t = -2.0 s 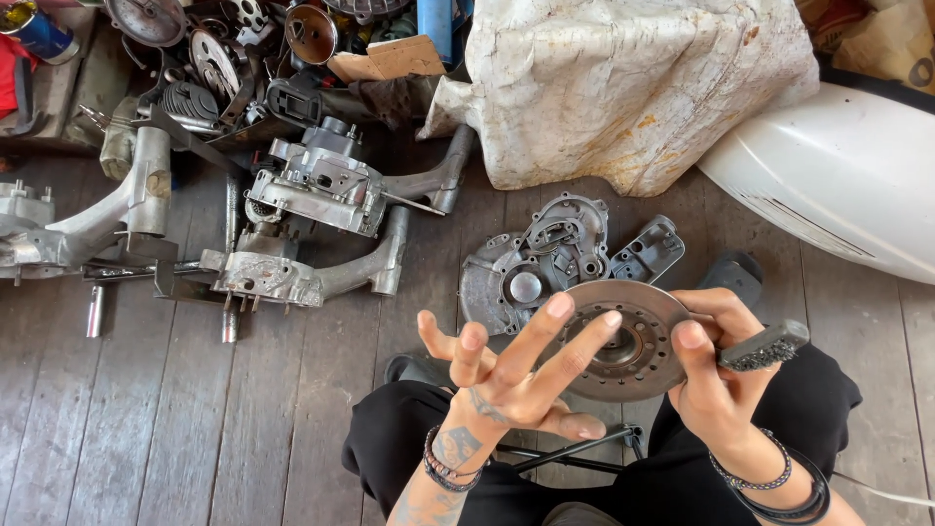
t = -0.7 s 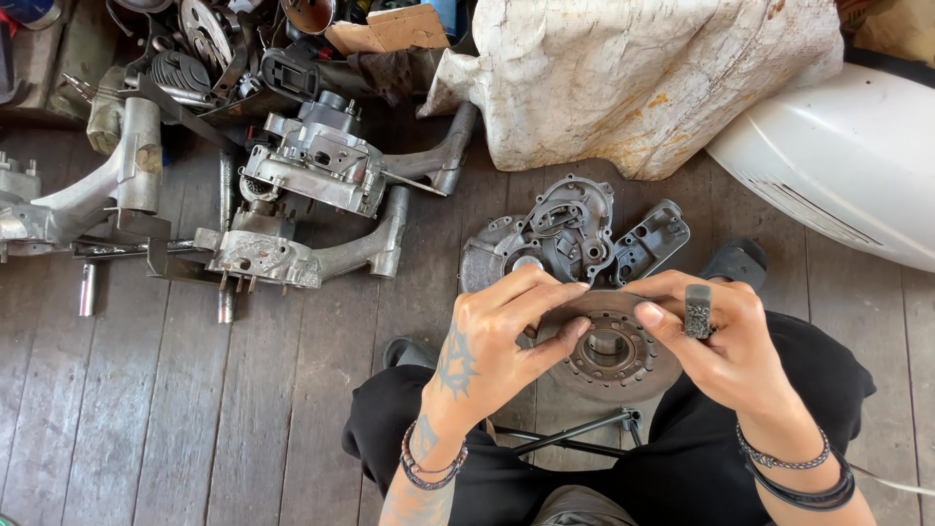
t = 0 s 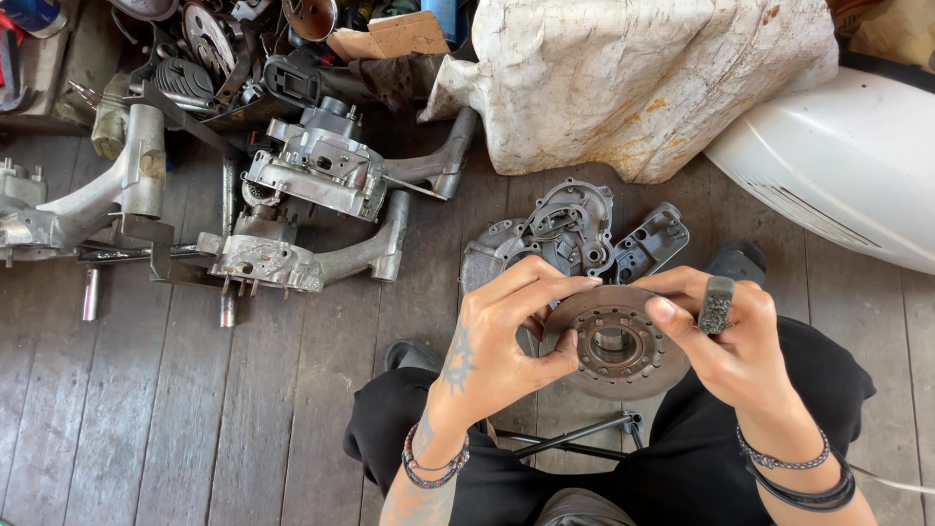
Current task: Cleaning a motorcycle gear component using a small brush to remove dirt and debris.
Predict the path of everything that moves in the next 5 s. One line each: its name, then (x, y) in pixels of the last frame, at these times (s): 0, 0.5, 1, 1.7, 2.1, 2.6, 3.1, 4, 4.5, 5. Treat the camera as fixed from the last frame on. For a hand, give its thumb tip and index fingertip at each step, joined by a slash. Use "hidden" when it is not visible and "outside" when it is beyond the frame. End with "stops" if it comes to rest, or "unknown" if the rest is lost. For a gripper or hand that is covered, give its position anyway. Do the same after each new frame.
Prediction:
round perforated metal disc with gear: (612, 342) (611, 337) (610, 334) (637, 321) (634, 327) (619, 324) (610, 321) (598, 322) (603, 325) (598, 317)
small gray brush: (714, 310) (720, 308) (723, 307) (775, 294) (771, 299) (751, 304) (703, 301) (686, 306) (698, 309) (676, 300)
left hand: (573, 329)/(596, 283) (570, 325)/(599, 274) (569, 318)/(598, 269) (598, 348)/(602, 265) (583, 322)/(591, 276) (582, 312)/(585, 265) (568, 292)/(580, 260) (535, 287)/(581, 317) (545, 282)/(576, 331) (541, 275)/(570, 323)
right hand: (652, 300)/(635, 301) (657, 294)/(635, 286) (656, 295)/(637, 284) (711, 280)/(677, 272) (707, 286)/(676, 274) (687, 287)/(665, 275) (627, 305)/(636, 274) (624, 320)/(621, 268) (620, 323)/(618, 266) (612, 333)/(613, 247)

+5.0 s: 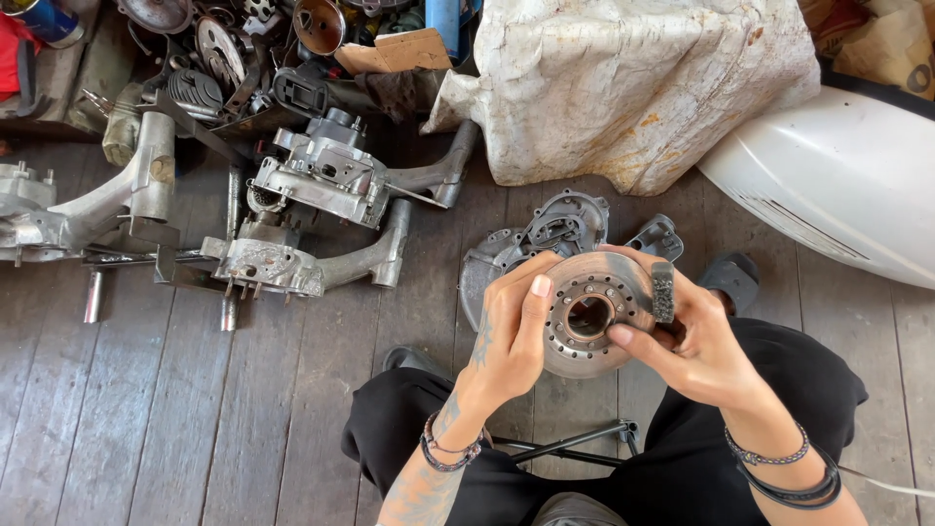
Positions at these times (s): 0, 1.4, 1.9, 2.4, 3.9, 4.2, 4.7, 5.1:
round perforated metal disc with gear: (590, 314) (553, 271) (552, 272) (553, 269) (585, 298) (576, 302) (564, 289) (566, 292)
small gray brush: (663, 298) (625, 313) (630, 311) (610, 327) (615, 322) (627, 314) (622, 317) (649, 294)
left hand: (535, 273)/(564, 320) (493, 276)/(553, 236) (484, 277)/(557, 235) (482, 281)/(539, 235) (548, 276)/(586, 285) (534, 261)/(582, 277) (528, 253)/(577, 254) (529, 267)/(577, 279)
right hand: (603, 330)/(604, 248) (601, 313)/(616, 312) (603, 310)/(618, 307) (577, 328)/(601, 322) (590, 316)/(612, 321) (593, 313)/(623, 311) (594, 319)/(613, 314) (621, 290)/(634, 291)

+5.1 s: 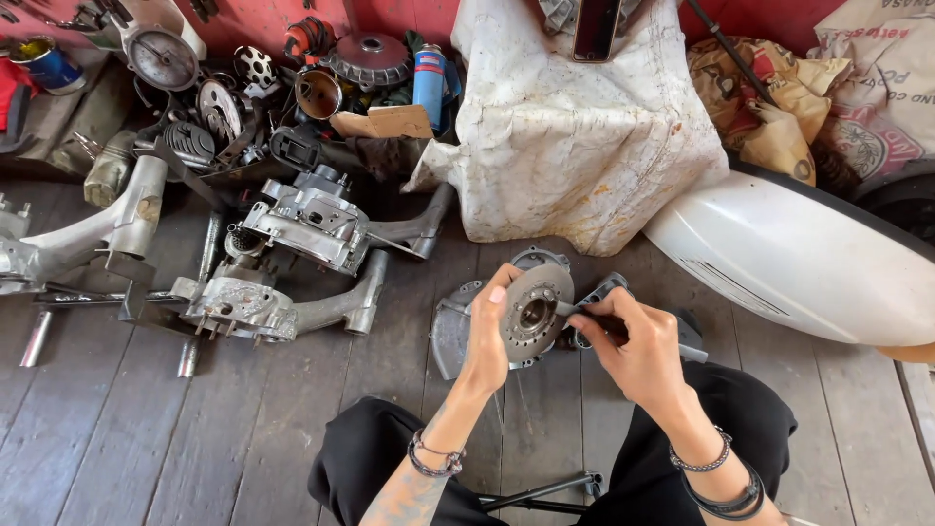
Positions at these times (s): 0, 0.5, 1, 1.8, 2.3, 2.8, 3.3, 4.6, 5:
round perforated metal disc with gear: (533, 313) (547, 315) (565, 311) (560, 325) (560, 323) (549, 319) (559, 326) (561, 327) (561, 319)
small gray brush: (602, 321) (615, 318) (626, 299) (628, 317) (600, 333) (572, 318) (579, 317) (584, 342) (577, 334)
left hand: (503, 289)/(542, 303) (524, 305)/(552, 308) (545, 319)/(568, 310) (539, 309)/(557, 313) (543, 310)/(555, 314) (528, 304)/(547, 310) (537, 311)/(555, 314) (546, 313)/(564, 313) (553, 314)/(568, 301)
right hand: (579, 318)/(590, 319) (587, 313)/(600, 308) (599, 314)/(620, 290) (579, 320)/(610, 304) (550, 350)/(580, 332) (552, 331)/(586, 321) (562, 332)/(590, 313) (558, 330)/(578, 340) (579, 309)/(594, 327)

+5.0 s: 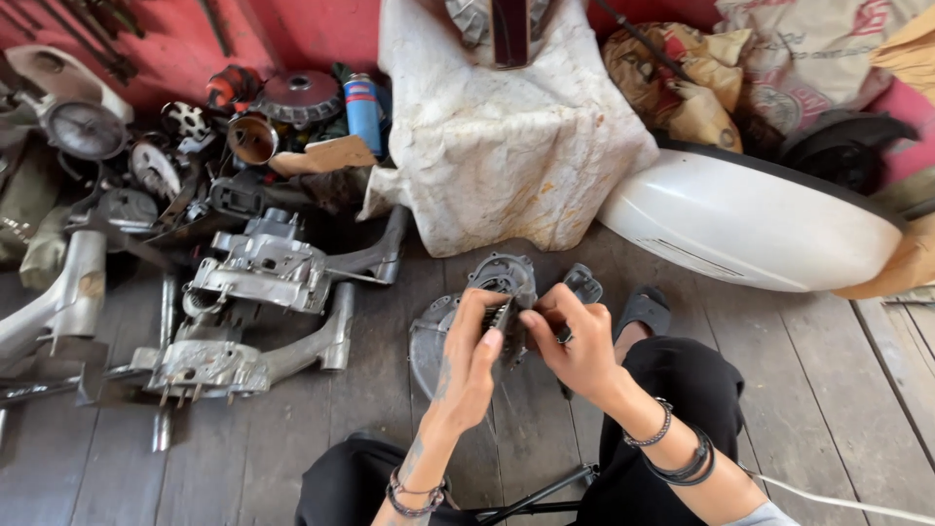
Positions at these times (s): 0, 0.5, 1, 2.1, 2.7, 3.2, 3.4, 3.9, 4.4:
round perforated metal disc with gear: (505, 327) (504, 323) (473, 326) (460, 309) (483, 307) (498, 320) (507, 325) (489, 322) (484, 323)
small gray brush: (530, 337) (521, 328) (556, 274) (515, 350) (518, 354) (579, 271) (597, 272) (526, 328) (524, 324)
left hand: (494, 325)/(512, 308) (486, 323)/(510, 301) (425, 331)/(476, 302) (412, 307)/(447, 281) (456, 292)/(476, 296) (461, 301)/(480, 296) (460, 303)/(481, 296) stops
right hand: (526, 313)/(545, 327) (513, 333)/(518, 338) (562, 275)/(558, 284) (495, 353)/(505, 348) (497, 360)/(506, 353) (582, 268)/(583, 274) (600, 277)/(603, 280) (520, 334)/(525, 323) (516, 330)/(526, 325)

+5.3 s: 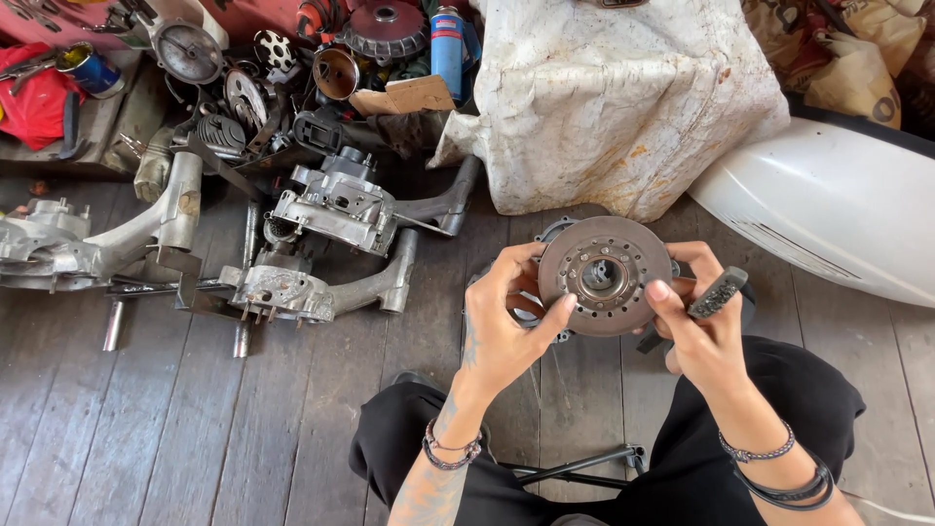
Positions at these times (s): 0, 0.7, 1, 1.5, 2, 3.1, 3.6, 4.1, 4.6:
round perforated metal disc with gear: (603, 276) (583, 286) (580, 287) (582, 295) (584, 297) (579, 303) (602, 290) stops
small gray brush: (707, 301) (676, 314) (673, 315) (678, 322) (680, 326) (649, 344) (673, 332) (653, 322) (677, 329)
left hand: (572, 302)/(548, 251) (555, 307)/(538, 264) (550, 309)/(536, 267) (552, 314)/(537, 275) (549, 306)/(540, 277) (554, 283)/(559, 266) (570, 303)/(571, 262) (565, 295)/(569, 269) (563, 298)/(566, 271)
right hand: (661, 285)/(654, 257) (627, 292)/(628, 263) (622, 293)/(625, 263) (631, 298)/(632, 273) (631, 301)/(634, 274) (612, 315)/(616, 315) (637, 302)/(639, 302) (618, 301)/(631, 286) (623, 314)/(633, 302)

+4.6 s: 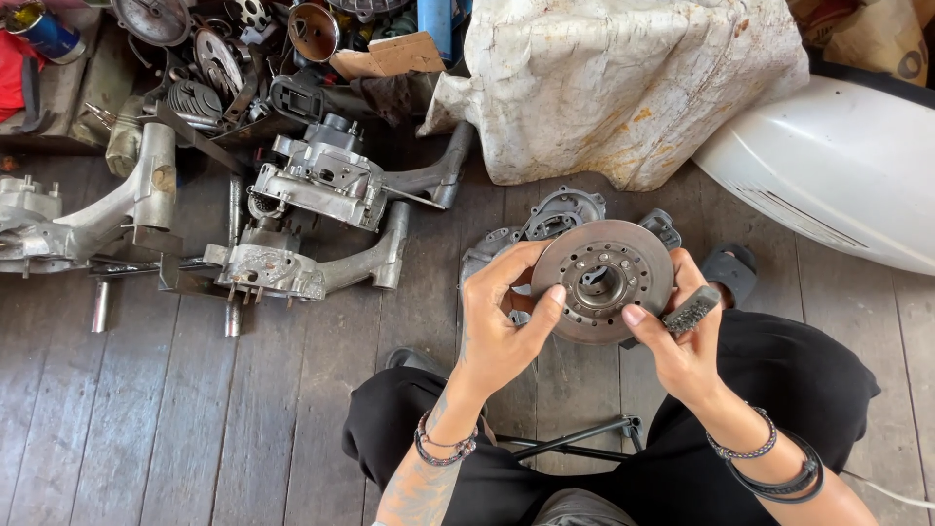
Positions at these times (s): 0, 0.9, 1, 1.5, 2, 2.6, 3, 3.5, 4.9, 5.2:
round perforated metal disc with gear: (602, 281) (595, 278) (593, 276) (597, 279) (637, 347) (605, 289) (603, 284) (598, 286) (531, 289) (527, 285)
small gray brush: (685, 314) (646, 300) (657, 297) (658, 295) (749, 303) (699, 337) (673, 337) (667, 330) (600, 297) (602, 291)
left hand: (563, 285)/(566, 255) (560, 291)/(556, 258) (559, 290)/(554, 258) (566, 293)/(557, 254) (587, 346)/(588, 357) (576, 300)/(570, 242) (584, 303)/(566, 240) (586, 318)/(566, 231) (467, 317)/(539, 255) (463, 313)/(531, 254)
right hand: (627, 299)/(638, 284) (600, 297)/(633, 277) (596, 294)/(632, 276) (610, 299)/(629, 276) (691, 329)/(693, 336) (635, 306)/(652, 296) (610, 315)/(648, 292) (619, 309)/(645, 289) (556, 341)/(600, 293) (554, 333)/(602, 291)

